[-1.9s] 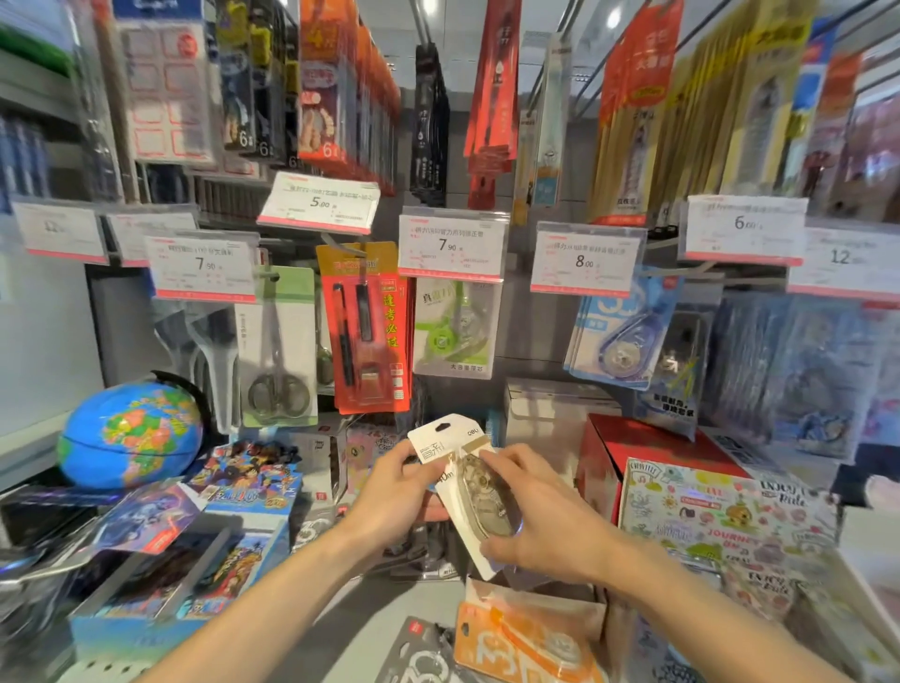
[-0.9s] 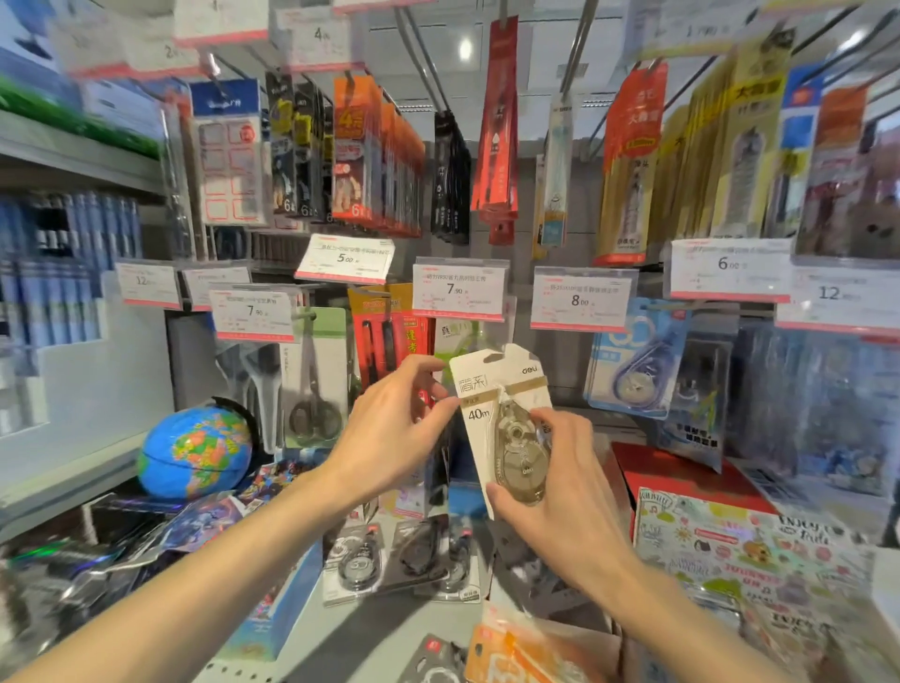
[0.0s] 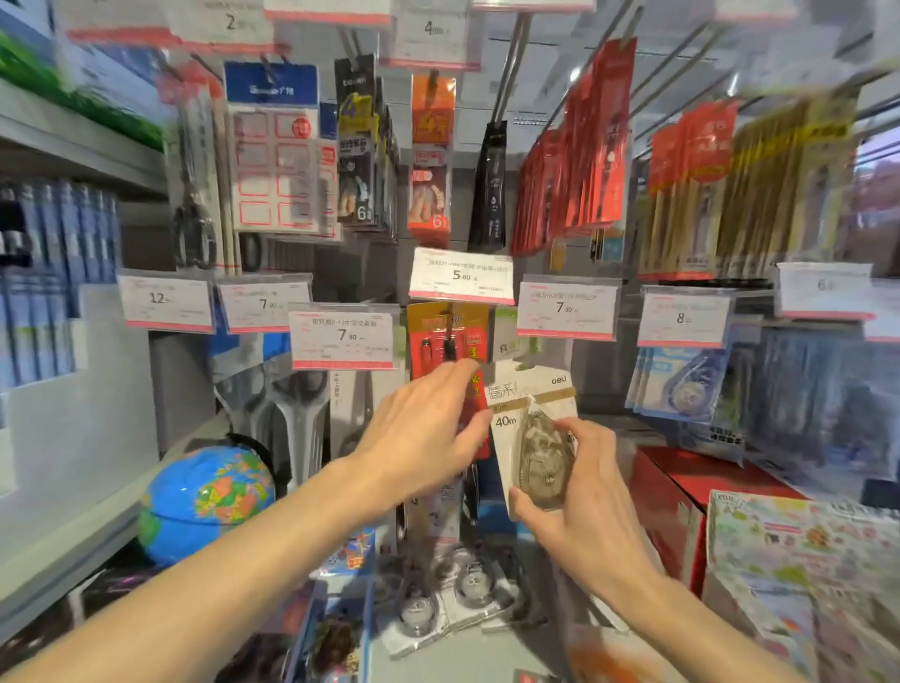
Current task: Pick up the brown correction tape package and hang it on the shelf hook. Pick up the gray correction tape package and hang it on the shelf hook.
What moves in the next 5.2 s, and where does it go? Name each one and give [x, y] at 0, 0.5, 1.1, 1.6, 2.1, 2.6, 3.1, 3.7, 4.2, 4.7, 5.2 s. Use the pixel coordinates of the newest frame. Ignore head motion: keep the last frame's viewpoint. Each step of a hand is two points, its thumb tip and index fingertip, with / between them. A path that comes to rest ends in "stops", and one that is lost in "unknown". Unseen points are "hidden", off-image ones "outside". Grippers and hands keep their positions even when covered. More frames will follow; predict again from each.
brown correction tape package: [534, 437] [585, 435] [603, 428] [565, 375] [541, 371] [537, 378] stops
white and gray correction tape package: [606, 578] [606, 578] [606, 578] [606, 578] [606, 578] [606, 578] [593, 568] [514, 559] [498, 545] [563, 497] [697, 446]
7.90 price tag: [567, 307] [567, 307] [584, 296] [586, 284] [587, 297] [579, 306] stops
left hand: [497, 401]/[486, 348] [510, 408]/[526, 362] [563, 300]/[552, 275] [556, 289]/[549, 269] [557, 304]/[549, 283] [544, 465]/[544, 432] [489, 628]/[477, 590] [473, 544]/[472, 526] [464, 530]/[466, 507] [528, 487]/[533, 463] [662, 424]/[659, 396]
right hand: [514, 496]/[556, 421] [573, 494]/[613, 419] [593, 484]/[632, 407] [547, 419]/[601, 353] [524, 419]/[559, 371] [574, 521]/[579, 485] [590, 582]/[606, 545] [528, 600]/[522, 513] [508, 591]/[510, 495] [575, 557]/[583, 461] [711, 498]/[716, 404]

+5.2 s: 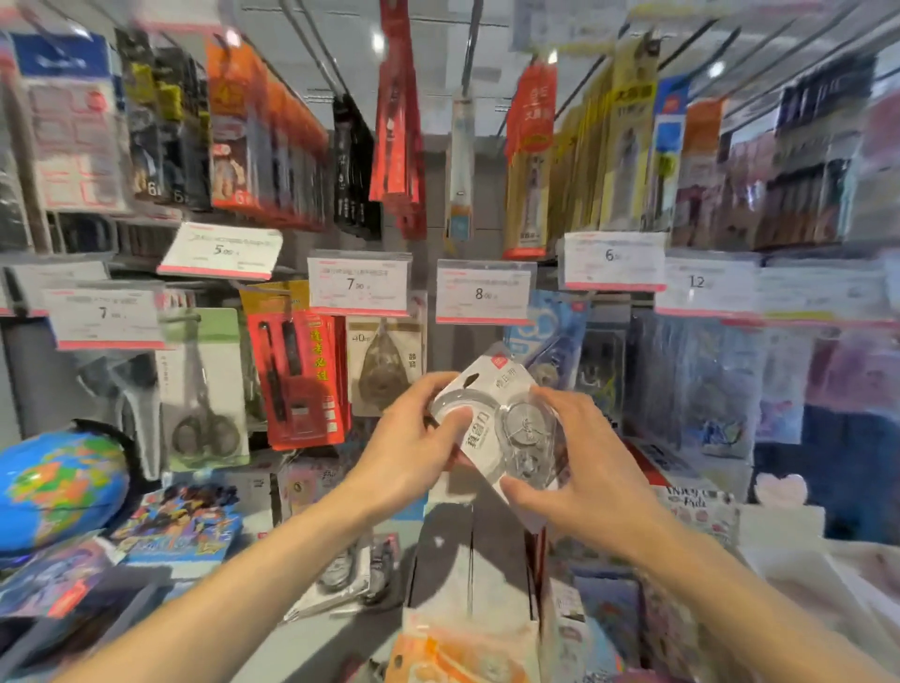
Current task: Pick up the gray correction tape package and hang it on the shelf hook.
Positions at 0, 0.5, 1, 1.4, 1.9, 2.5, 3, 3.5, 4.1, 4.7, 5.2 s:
white and gray correction tape package: [503, 430] [546, 392] [516, 373] [488, 357] [473, 348] [459, 361] stops
gray 30 correction tape package: hidden hidden hidden hidden hidden hidden [340, 567] [347, 534] [403, 516] [450, 468] [539, 401]
8.00 price tag: [484, 293] [484, 293] [489, 270] [489, 268] [490, 273] [483, 294] stops
left hand: [466, 407]/[470, 379] [439, 350]/[442, 304] [448, 280]/[448, 256] [446, 276]/[444, 255] [443, 285]/[443, 263] [416, 346]/[419, 310] [346, 555]/[329, 536] [358, 560]/[344, 514] [380, 505]/[374, 466] [428, 440]/[416, 410] [433, 370]/[440, 323]
right hand: [504, 483]/[530, 386] [538, 445]/[577, 363] [503, 417]/[559, 342] [471, 400]/[533, 330] [450, 385]/[513, 345] [445, 400]/[500, 391] [401, 553]/[412, 535] [408, 543]/[409, 532] [452, 505]/[442, 480] [426, 511]/[474, 403] [516, 439]/[572, 353]

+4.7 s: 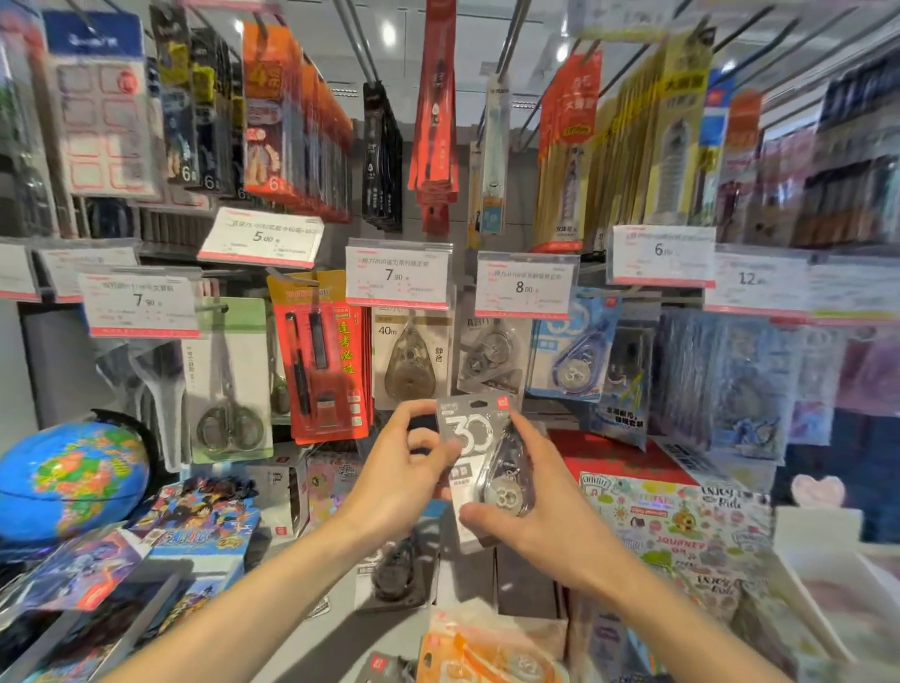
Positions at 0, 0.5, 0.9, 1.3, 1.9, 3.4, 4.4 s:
gray 30 correction tape package: [485, 465] [580, 398] [579, 391] [531, 346] [497, 343] [483, 348] [483, 348]
gray 30 correction tape package: [281, 584] [281, 584] [281, 584] [281, 584] [281, 584] [299, 573] [436, 512]
8.00 price tag: [525, 286] [525, 286] [528, 282] [535, 260] [533, 268] [541, 276] [541, 276]
left hand: [463, 437]/[448, 406] [471, 365]/[481, 317] [491, 298]/[487, 263] [492, 270]/[485, 243] [490, 287]/[478, 264] [314, 589]/[299, 554] [403, 482]/[400, 456]
right hand: [464, 509]/[509, 400] [553, 437]/[611, 350] [558, 432]/[610, 346] [507, 384]/[569, 300] [469, 373]/[529, 310] [406, 559]/[408, 551] [457, 512]/[453, 464]

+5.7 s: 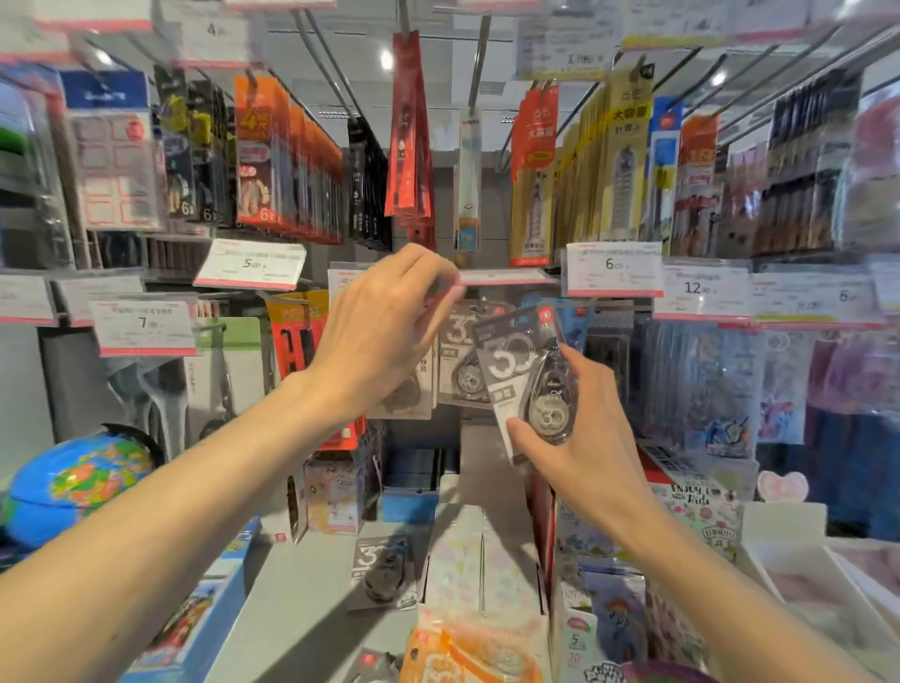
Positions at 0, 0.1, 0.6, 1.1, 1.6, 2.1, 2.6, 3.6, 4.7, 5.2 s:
gray 30 correction tape package: [529, 383] [518, 371] [485, 351] [478, 356] [469, 354] [469, 354] [469, 354] [469, 354] [469, 354] hidden
gray 30 correction tape package: [382, 572] [382, 572] [382, 572] [382, 572] [382, 572] [381, 569] [347, 534] [542, 457] [533, 378] [489, 360]
8.00 price tag: [503, 276] [504, 274] [502, 278] [499, 286] [495, 293] [495, 293] [495, 293] [495, 293] [501, 276] [500, 278]
left hand: [457, 284]/[449, 281] [457, 279]/[450, 276] [458, 287]/[449, 282] [456, 304]/[447, 294] [371, 458]/[366, 452] [406, 594]/[374, 590] [360, 572]/[342, 525] [496, 429]/[492, 420] [462, 286]/[452, 276] [460, 285]/[451, 282]
right hand: [513, 419]/[562, 339] [502, 409]/[551, 329] [461, 386]/[518, 342] [455, 386]/[506, 335] [456, 473]/[474, 446] [448, 563]/[446, 552] [388, 522]/[395, 509] [587, 433]/[567, 414] [532, 421]/[562, 335] [477, 395]/[518, 343]

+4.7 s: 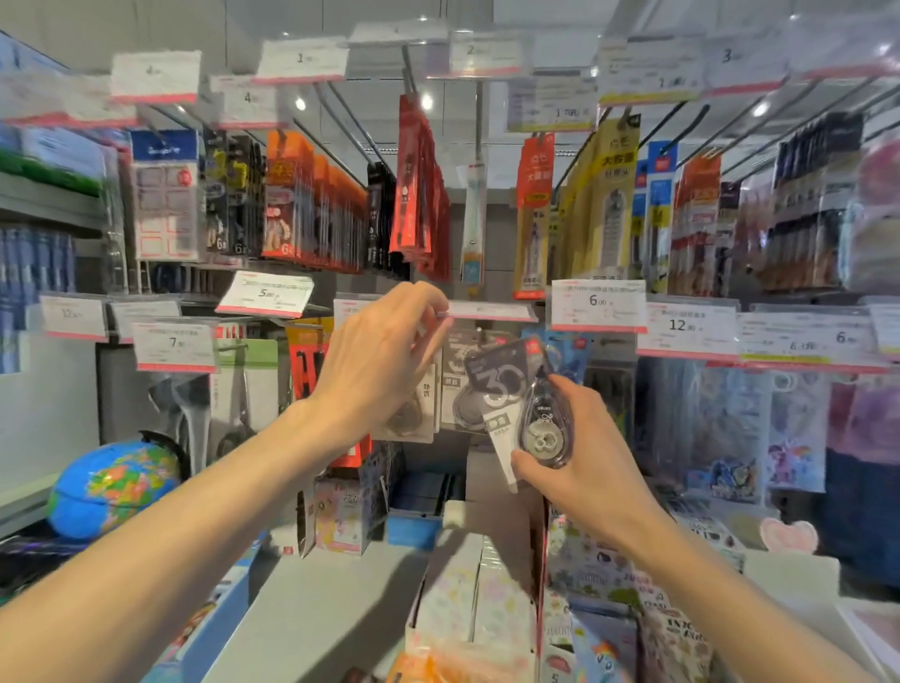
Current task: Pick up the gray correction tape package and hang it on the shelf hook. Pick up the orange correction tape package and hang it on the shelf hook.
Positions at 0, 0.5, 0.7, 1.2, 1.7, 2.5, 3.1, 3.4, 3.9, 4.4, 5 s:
gray 30 correction tape package: [519, 408] [482, 389] [475, 385] [472, 403] [471, 389] stops
orange correction tape package: [443, 670] [443, 670] [443, 670] [443, 670] [443, 670] [418, 675] [460, 487] [558, 487] [662, 464] [622, 426] [588, 394]
8.00 price tag: [489, 310] [488, 312] [484, 314] [483, 331] stops
left hand: [448, 319]/[440, 309] [445, 318]/[439, 315] [446, 328]/[439, 322] [445, 373]/[435, 357] [390, 639]/[368, 648] [370, 642]/[361, 626] [415, 471]/[425, 446] [503, 464]/[515, 439] [606, 415]/[601, 390] [564, 327]/[564, 301] [559, 318]/[557, 296]
right hand: [514, 450]/[549, 368] [466, 422]/[512, 374] [461, 424]/[489, 414] [450, 433]/[498, 413] [458, 653]/[464, 633] outside/[432, 632] [470, 522]/[481, 461] [567, 540]/[576, 458] [671, 516]/[702, 432] [618, 468]/[671, 403] [579, 438]/[635, 381]

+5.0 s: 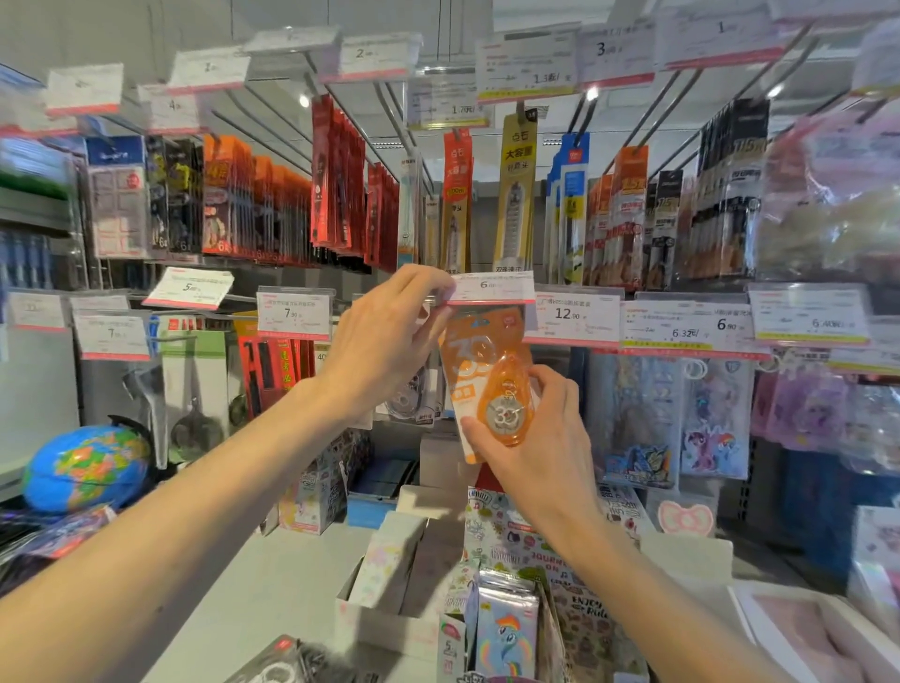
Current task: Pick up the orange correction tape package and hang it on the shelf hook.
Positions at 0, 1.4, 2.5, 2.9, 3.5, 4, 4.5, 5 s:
gray 30 correction tape package: [292, 665] [292, 665] outside [296, 662] [337, 467] [426, 415] [401, 377] [388, 370]
8.00 price tag: [392, 321] [392, 321] [392, 321] [392, 321] [392, 321] [392, 321] [390, 298] [392, 300]
left hand: [446, 308]/[449, 286] [430, 491]/[413, 448] [259, 647]/[274, 602] [243, 644]/[266, 591] [295, 430]/[301, 399] [354, 354]/[363, 312] [340, 305]/[352, 289] [343, 311]/[353, 289]
right hand: [467, 421]/[529, 367] [503, 528]/[522, 498] [293, 634]/[321, 612] [283, 659]/[324, 609] [339, 489]/[375, 447] [413, 435]/[469, 401] [389, 392]/[443, 362] [374, 380]/[432, 364]

